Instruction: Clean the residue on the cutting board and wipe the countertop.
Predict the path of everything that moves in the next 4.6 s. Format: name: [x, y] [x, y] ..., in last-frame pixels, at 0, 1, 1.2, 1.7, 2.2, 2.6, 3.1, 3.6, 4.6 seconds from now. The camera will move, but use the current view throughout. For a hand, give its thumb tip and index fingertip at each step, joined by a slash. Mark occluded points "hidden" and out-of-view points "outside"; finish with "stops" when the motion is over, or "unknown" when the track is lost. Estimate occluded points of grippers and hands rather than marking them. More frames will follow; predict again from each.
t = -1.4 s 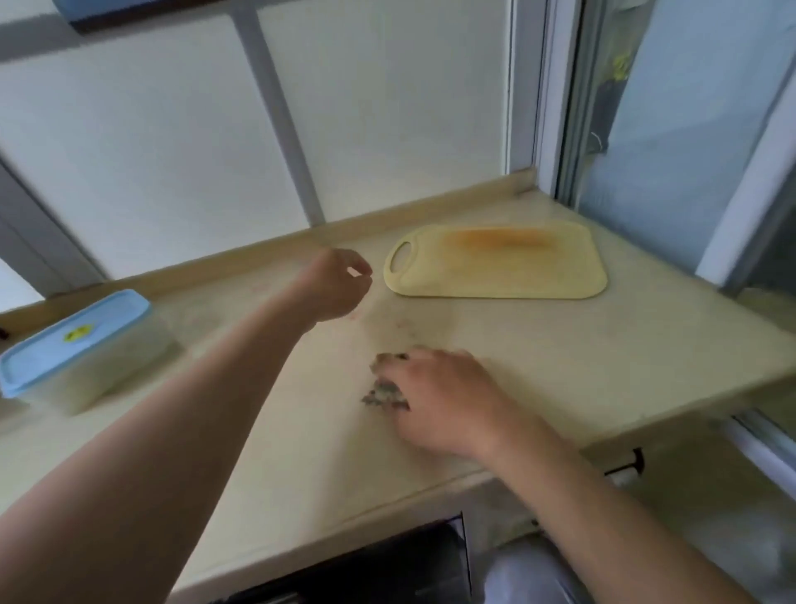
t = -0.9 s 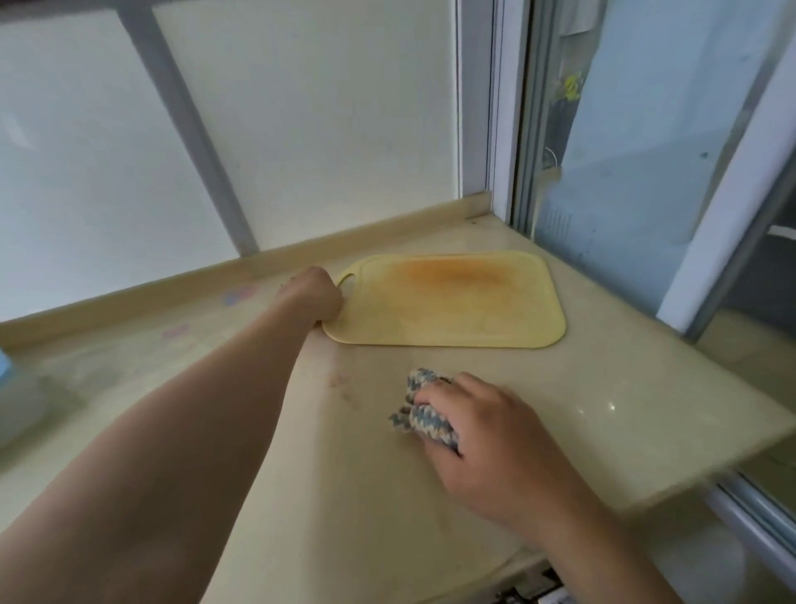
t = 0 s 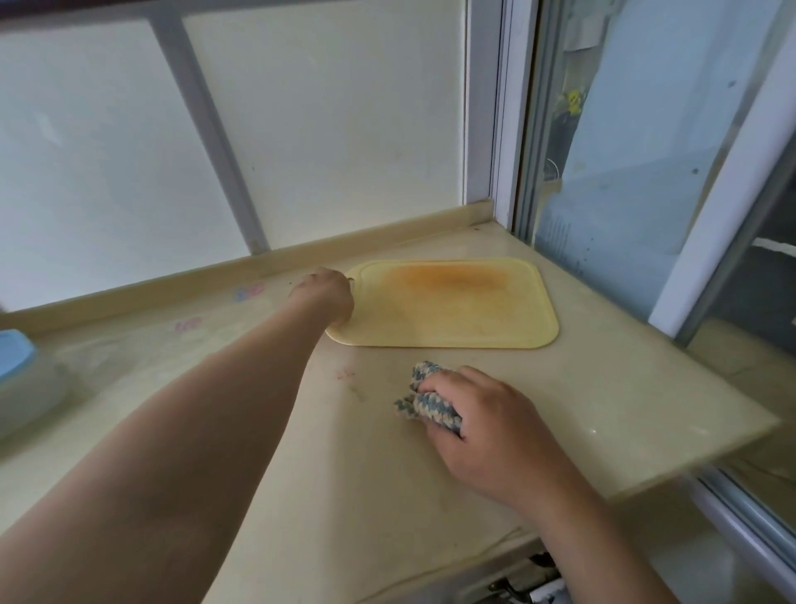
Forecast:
blue and white knitted dishcloth: [430, 400] [224, 492] [139, 507] outside [192, 419] outside outside hidden hidden
left hand: [331, 298]/[329, 293] outside outside outside outside outside outside unknown
right hand: [424, 414]/[412, 383] [214, 511]/[228, 481] [125, 522]/[148, 495] outside [176, 429]/[200, 422] outside outside unknown

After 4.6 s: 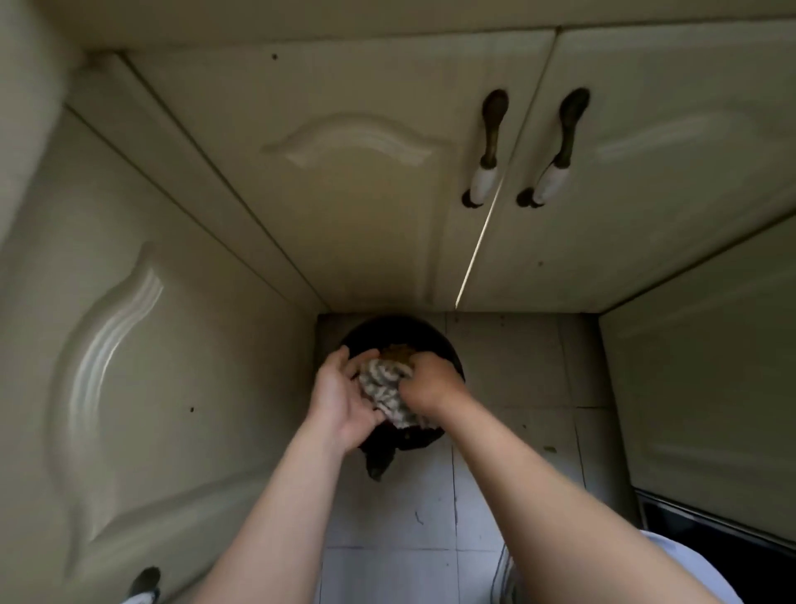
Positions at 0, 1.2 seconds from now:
blue and white knitted dishcloth: [388, 390] outside
right hand: [396, 382]/[392, 376] outside

